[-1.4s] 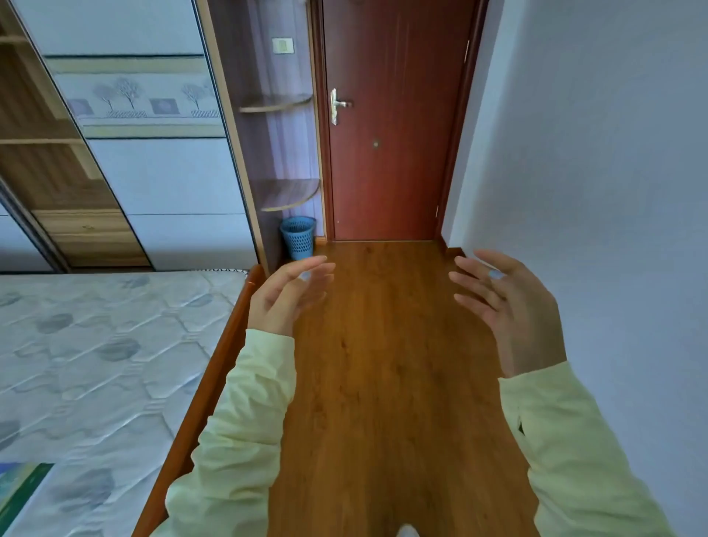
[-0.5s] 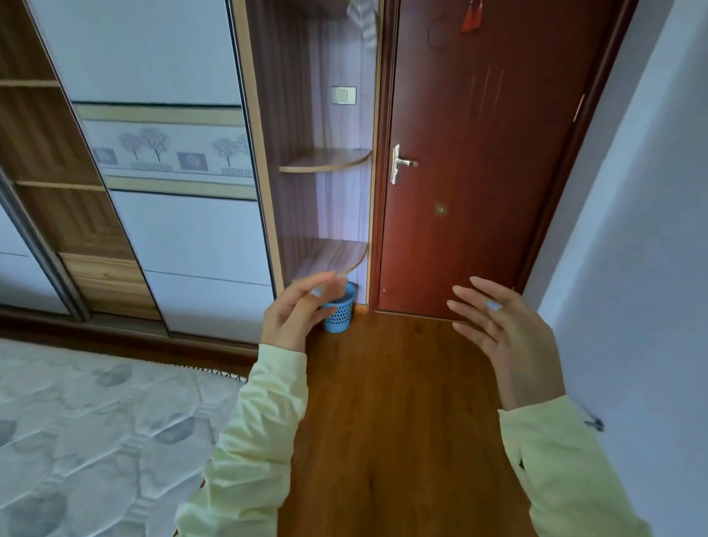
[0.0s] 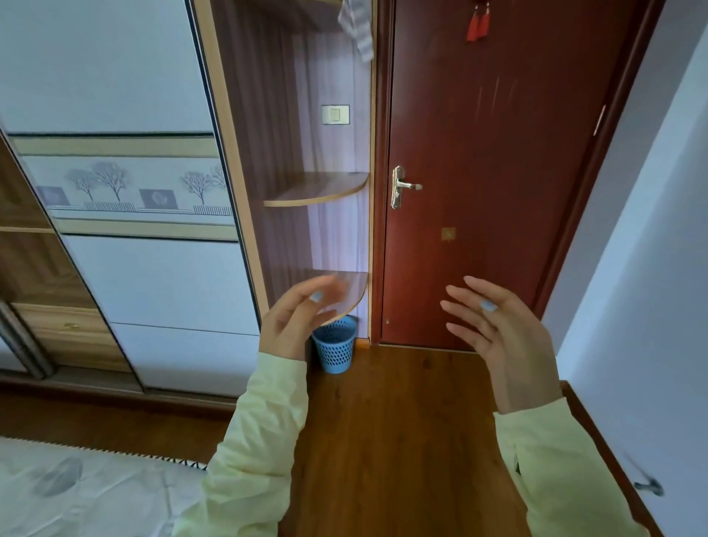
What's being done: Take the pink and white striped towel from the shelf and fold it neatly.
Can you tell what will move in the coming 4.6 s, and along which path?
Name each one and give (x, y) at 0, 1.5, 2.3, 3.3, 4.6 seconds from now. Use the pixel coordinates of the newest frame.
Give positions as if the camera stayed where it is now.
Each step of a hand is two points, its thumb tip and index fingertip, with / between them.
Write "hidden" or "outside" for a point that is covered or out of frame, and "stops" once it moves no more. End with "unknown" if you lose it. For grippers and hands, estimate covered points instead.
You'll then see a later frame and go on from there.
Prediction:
left hand: (321, 300)/(339, 281) (365, 180)/(372, 174) (370, 173)/(373, 165) (382, 123)/(385, 115) (357, 56)/(361, 48)
right hand: (479, 293)/(464, 282) (419, 181)/(412, 173) (411, 161)/(404, 157) (418, 121)/(410, 115) (385, 58)/(384, 51)

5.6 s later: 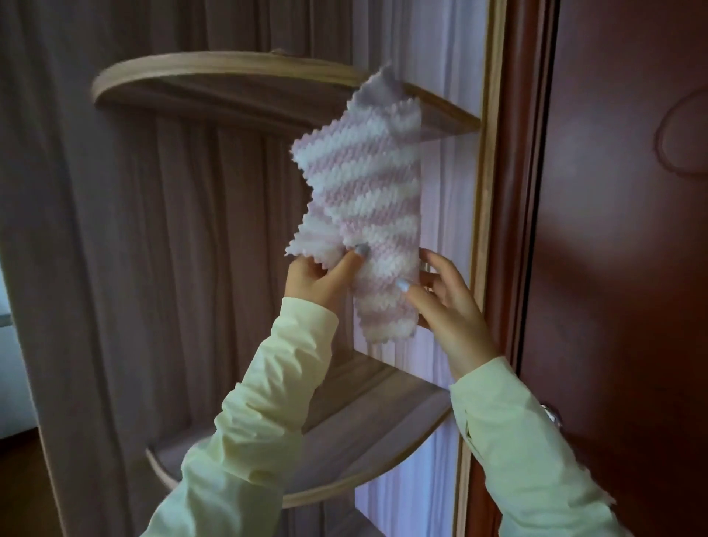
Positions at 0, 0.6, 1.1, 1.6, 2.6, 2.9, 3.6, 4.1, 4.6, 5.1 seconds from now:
pink and white striped towel: (365, 210) (354, 497) (304, 497) outside outside outside (282, 521) (306, 464) (322, 432) (323, 435)
left hand: (361, 249)/(361, 245) (330, 437)/(347, 462) (241, 432)/(264, 425) (296, 459)/(312, 459) (238, 490)/(263, 511) outside (213, 464)/(207, 460) (237, 418)/(224, 426) (250, 412)/(246, 397) (257, 440)/(251, 413)
right hand: (394, 280)/(405, 246) (357, 467)/(363, 445) (378, 485)/(374, 506) (357, 494)/(360, 439) (410, 441)/(388, 449) (429, 437)/(412, 438) (398, 464)/(403, 439) (392, 416)/(391, 409) (377, 403)/(373, 388) (380, 421)/(378, 401)

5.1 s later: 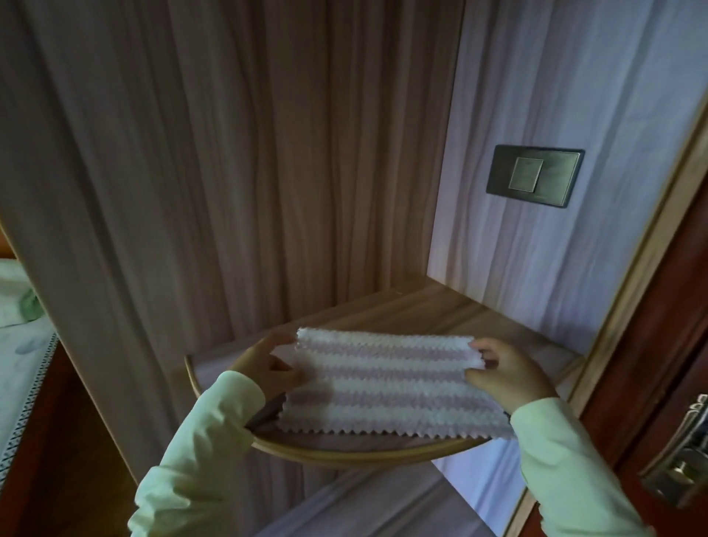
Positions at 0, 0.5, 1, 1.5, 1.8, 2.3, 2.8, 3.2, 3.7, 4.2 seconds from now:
pink and white striped towel: (389, 383) (391, 350) (417, 354) (404, 373) (396, 385) (400, 387) (398, 391) (397, 390) (375, 402) (360, 425)
left hand: (305, 373)/(300, 339) (296, 323)/(291, 326) (308, 267)/(311, 278) (313, 325)/(310, 338) (312, 363)/(302, 349) (313, 374)/(328, 377) (326, 336)/(330, 333) (388, 381)/(387, 347) (334, 366)/(349, 345) (309, 394)/(328, 390)
right hand: (465, 376)/(463, 348) (502, 323)/(496, 294) (521, 271)/(526, 255) (478, 334)/(474, 308) (472, 376)/(465, 350) (484, 386)/(476, 356) (474, 349)/(474, 317) (403, 369)/(400, 339) (414, 356)/(412, 323) (410, 435)/(375, 410)

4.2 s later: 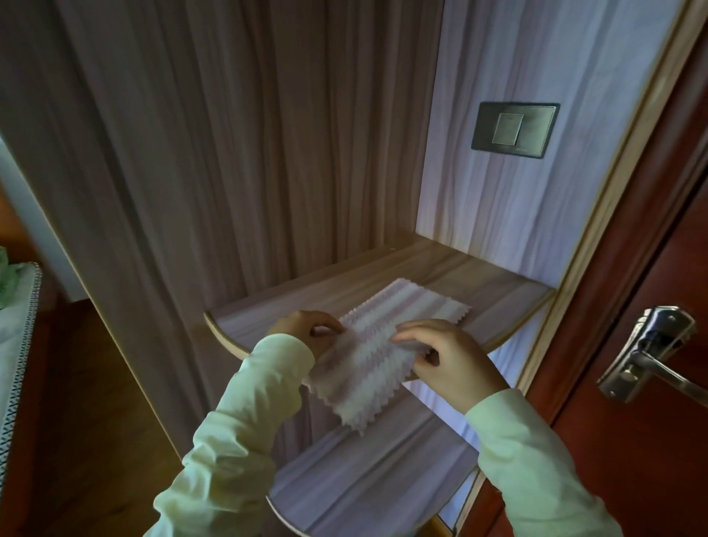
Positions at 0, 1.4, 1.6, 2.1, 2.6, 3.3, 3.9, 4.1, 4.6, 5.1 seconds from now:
pink and white striped towel: (378, 349) (367, 368) (370, 364) (374, 338) (375, 316) (381, 318) (374, 301) (373, 287) (402, 351) (393, 322)
left hand: (328, 332)/(344, 328) (353, 373)/(353, 354) (355, 362)/(335, 355) (335, 314)/(333, 323) (337, 279)/(330, 288) (345, 290)/(331, 269) (361, 275)/(349, 275) (361, 289)/(353, 275) (372, 350)/(370, 362) (360, 297)/(355, 312)
right hand: (421, 353)/(390, 337) (369, 406)/(413, 338) (401, 405)/(409, 362) (420, 341)/(423, 367) (398, 292)/(403, 294) (392, 301)/(403, 259) (394, 320)/(400, 318) (401, 313)/(405, 313) (418, 353)/(420, 356) (425, 322)/(431, 286)

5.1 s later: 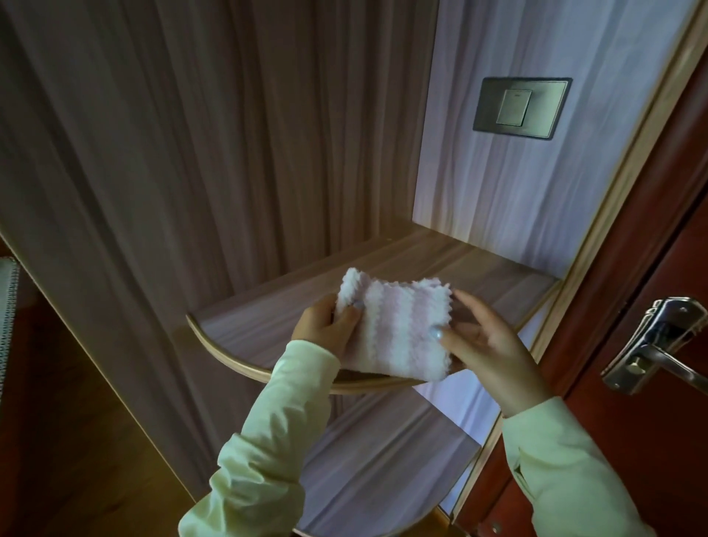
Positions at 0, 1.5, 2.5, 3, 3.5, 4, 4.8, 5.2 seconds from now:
pink and white striped towel: (395, 327) (401, 335) (402, 331) (395, 330) (403, 330) (391, 327) (372, 329) (378, 320)
left hand: (357, 298)/(352, 314) (392, 313)/(390, 292) (378, 316)/(381, 302) (371, 303)/(358, 301) (395, 323)/(389, 292) (361, 317)/(346, 277) (343, 312)/(311, 304) (346, 299)/(333, 290)
right hand: (430, 326)/(436, 285) (425, 299)/(415, 292) (419, 300)/(404, 279) (415, 307)/(386, 285) (410, 316)/(395, 285) (416, 305)/(408, 305) (385, 319)/(364, 296) (386, 310)/(381, 256)

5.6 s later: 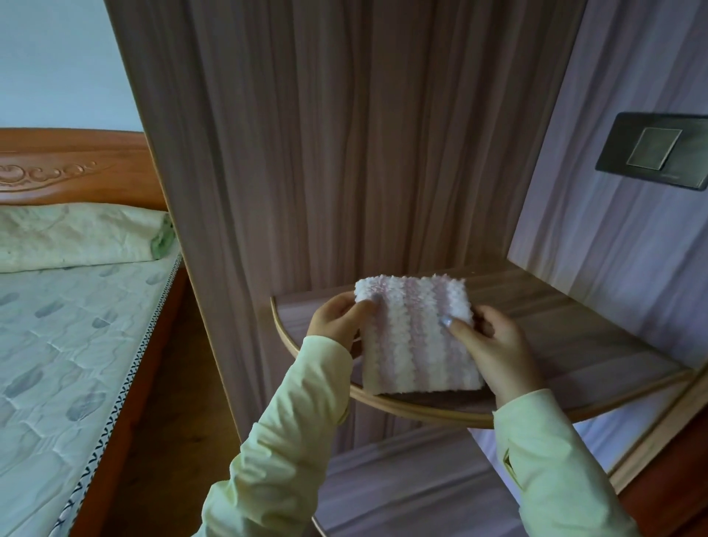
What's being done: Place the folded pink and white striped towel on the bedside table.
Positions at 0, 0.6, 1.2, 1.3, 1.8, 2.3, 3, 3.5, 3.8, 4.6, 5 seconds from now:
pink and white striped towel: (416, 334) (135, 442) outside outside hidden hidden hidden hidden hidden hidden hidden
left hand: (376, 298)/(380, 297) (50, 382)/(69, 392) outside unknown
right hand: (441, 318)/(445, 320) (177, 388)/(170, 389) outside outside unknown

